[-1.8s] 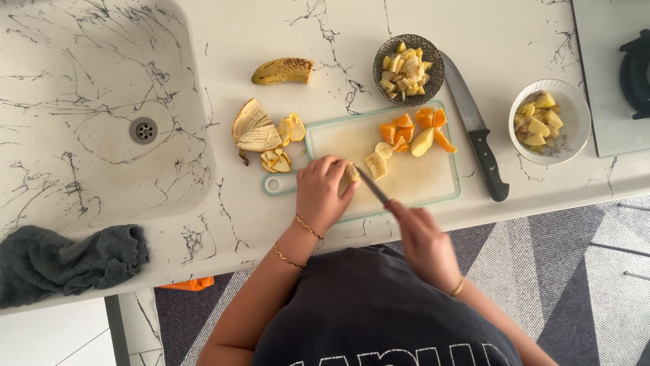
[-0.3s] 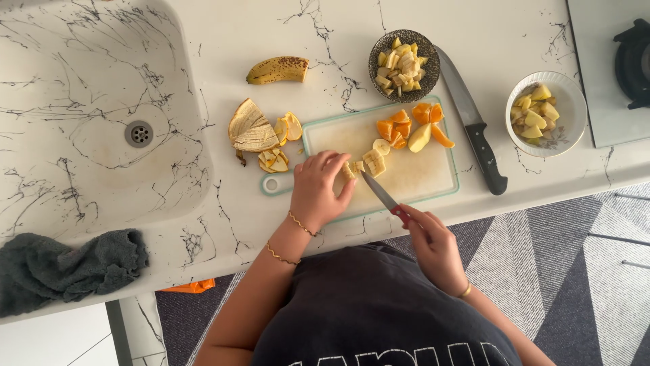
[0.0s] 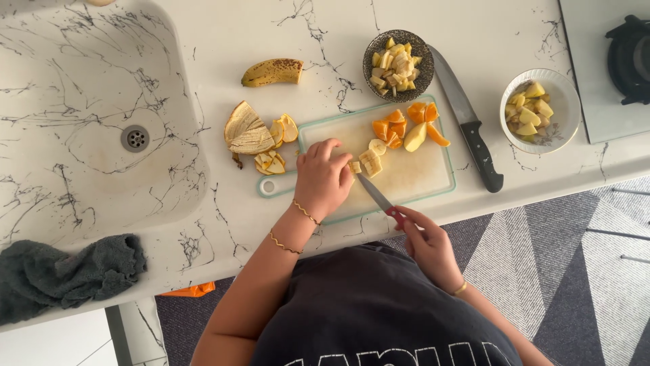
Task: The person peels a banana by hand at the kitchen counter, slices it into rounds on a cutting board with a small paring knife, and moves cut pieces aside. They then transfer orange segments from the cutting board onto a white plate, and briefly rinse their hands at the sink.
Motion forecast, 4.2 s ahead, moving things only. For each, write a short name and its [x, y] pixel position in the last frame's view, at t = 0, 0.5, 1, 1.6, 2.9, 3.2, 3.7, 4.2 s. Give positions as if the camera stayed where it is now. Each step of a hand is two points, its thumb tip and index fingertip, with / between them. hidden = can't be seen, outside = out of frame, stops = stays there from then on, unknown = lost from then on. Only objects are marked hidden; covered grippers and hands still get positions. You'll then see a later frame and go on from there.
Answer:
red-handled paring knife: [384, 203] [383, 193] [547, 150] [526, 149] [385, 188] [520, 151] [570, 137] [571, 180]
peeled banana piece: [351, 168] [350, 170] [349, 173] [349, 173] hidden [346, 180] [347, 181] [371, 160]
left hand: [346, 170]/[349, 161] [345, 170]/[351, 153] [331, 174]/[336, 154] [320, 180]/[321, 160] [361, 170]/[347, 145] [351, 184]/[342, 175] [350, 185]/[342, 177] [385, 165]/[376, 157]
right hand: [406, 223]/[396, 209] [404, 212]/[394, 197] [547, 181]/[549, 164] [534, 174]/[532, 160] [397, 205]/[389, 190] [520, 172]/[521, 156] [571, 166]/[578, 150] [571, 208]/[580, 195]

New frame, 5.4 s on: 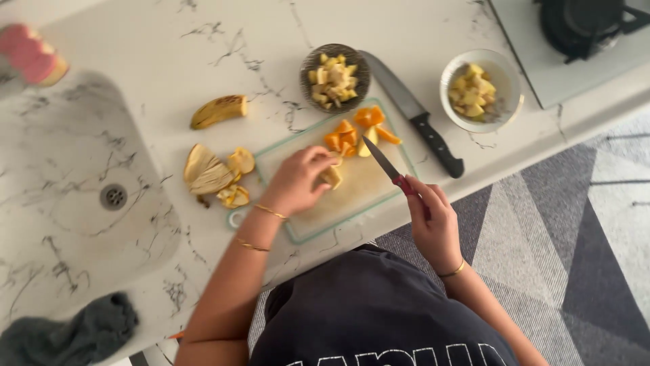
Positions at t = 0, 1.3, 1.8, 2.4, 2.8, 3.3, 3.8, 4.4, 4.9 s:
red-handled paring knife: [392, 173] [338, 193] [332, 190] [354, 213] [331, 197] [329, 195] [347, 210] [357, 203] [348, 196]
peeled banana chunk: [332, 177] [314, 182] stops
left hand: [329, 187]/[336, 164] [324, 192]/[309, 178] [325, 191]/[310, 179] [323, 191]/[306, 179] [321, 192]/[304, 182] [320, 192]/[306, 182] [319, 192]/[305, 184] [327, 191]/[307, 163] [326, 186]/[308, 166]
right hand: [412, 195]/[410, 176] [360, 219]/[349, 196] [358, 219]/[341, 193] [380, 239]/[369, 214] [364, 227]/[342, 200] [355, 225]/[337, 197] [377, 241]/[361, 214] [380, 220]/[370, 203] [363, 208]/[353, 194]

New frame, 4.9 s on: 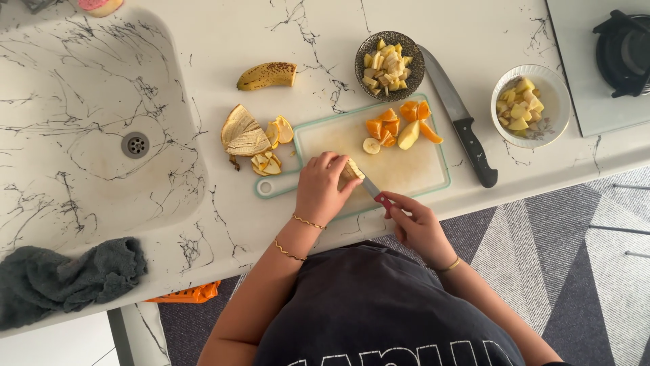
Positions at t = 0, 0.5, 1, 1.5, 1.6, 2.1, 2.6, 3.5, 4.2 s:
red-handled paring knife: [378, 195] [379, 188] [562, 144] [569, 144] [561, 138] [531, 145] [537, 138] [553, 139] [547, 148]
left hand: [359, 181]/[346, 158] [362, 182]/[346, 147] [348, 184]/[339, 159] [342, 180]/[337, 158] stops
right hand: [392, 210]/[383, 195] [398, 203]/[388, 189] [563, 170]/[563, 153] [564, 172]/[578, 146] [558, 171]/[568, 145] [537, 176]/[538, 155] [538, 164]/[535, 145] [556, 169]/[560, 149] [550, 175]/[551, 155]

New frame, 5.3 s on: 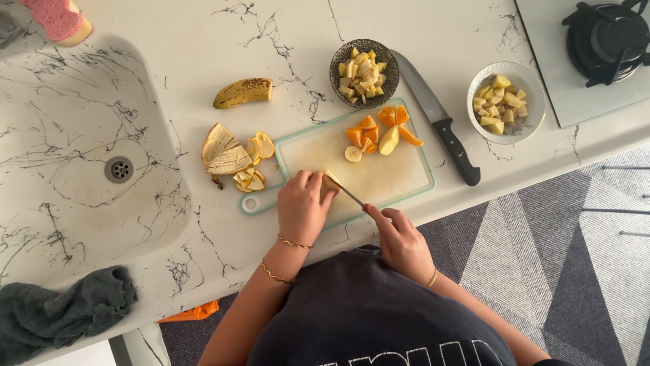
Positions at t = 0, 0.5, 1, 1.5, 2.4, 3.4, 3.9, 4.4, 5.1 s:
red-handled paring knife: [356, 200] [377, 205] [367, 209] [365, 194] [384, 108] [393, 96] [390, 187] [385, 189] [373, 172]
peeled banana chunk: [331, 181] [334, 179] [337, 179] [337, 169] [330, 177] [330, 177] [330, 177] [341, 180] [325, 180]
left hand: [336, 193]/[322, 175] [342, 193]/[325, 169] [341, 190]/[329, 171] [344, 181]/[330, 161] [350, 92]/[352, 81] [344, 77]/[345, 74] [333, 188]/[338, 174] [336, 189]/[332, 183] [323, 189]/[323, 172]
right hand: [381, 228]/[371, 205] [398, 228]/[390, 209] [385, 226]/[376, 210] [381, 214]/[374, 197] [401, 128]/[393, 112] [407, 114]/[404, 100] [409, 204]/[403, 187] [401, 205]/[395, 189] [337, 193]/[334, 175]

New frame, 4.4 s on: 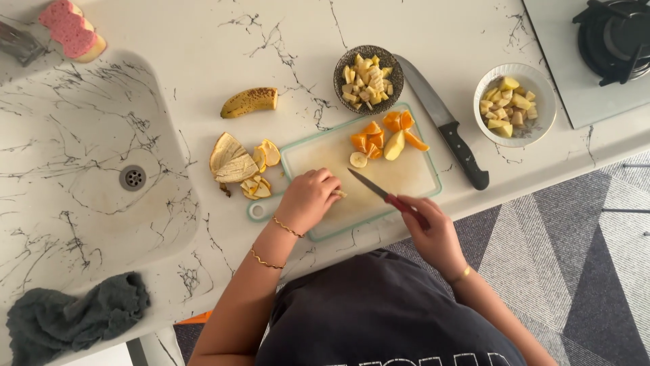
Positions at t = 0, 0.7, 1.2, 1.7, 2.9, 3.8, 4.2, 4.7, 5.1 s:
red-handled paring knife: [388, 197] [364, 186] stops
peeled banana chunk: [339, 193] [322, 195] [317, 198] hidden [306, 198] hidden hidden hidden [299, 199]
left hand: [339, 197]/[335, 191] [326, 197]/[326, 180] [327, 196]/[327, 190] [326, 197]/[326, 191] [319, 199]/[318, 194] [323, 196]/[321, 194] [326, 202]/[321, 196] [325, 202]/[323, 189] [311, 205]/[311, 188]
right hand: [405, 214]/[398, 197] [339, 202]/[336, 184] [339, 202]/[340, 194] [454, 129]/[463, 126] [328, 197]/[327, 191] [520, 91]/[514, 81] [515, 92]/[526, 87] [366, 188]/[367, 176] [324, 202]/[321, 194]

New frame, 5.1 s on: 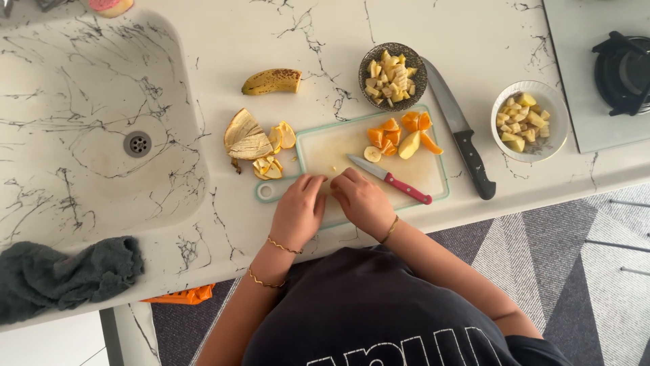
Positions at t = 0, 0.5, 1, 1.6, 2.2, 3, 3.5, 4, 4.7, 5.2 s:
left hand: [323, 197]/[325, 180] [322, 196]/[323, 181] [327, 193]/[328, 178] [322, 196]/[321, 181] [318, 198]/[317, 183] [318, 197]/[316, 184] [321, 199]/[320, 186] [317, 204]/[317, 191] [303, 204]/[300, 189] [297, 200]/[294, 185]
right hand: [336, 195]/[333, 187] [446, 149]/[440, 138] [538, 131]/[539, 120] [375, 165]/[374, 155] [379, 166]/[375, 152] [375, 166]/[380, 159] unknown

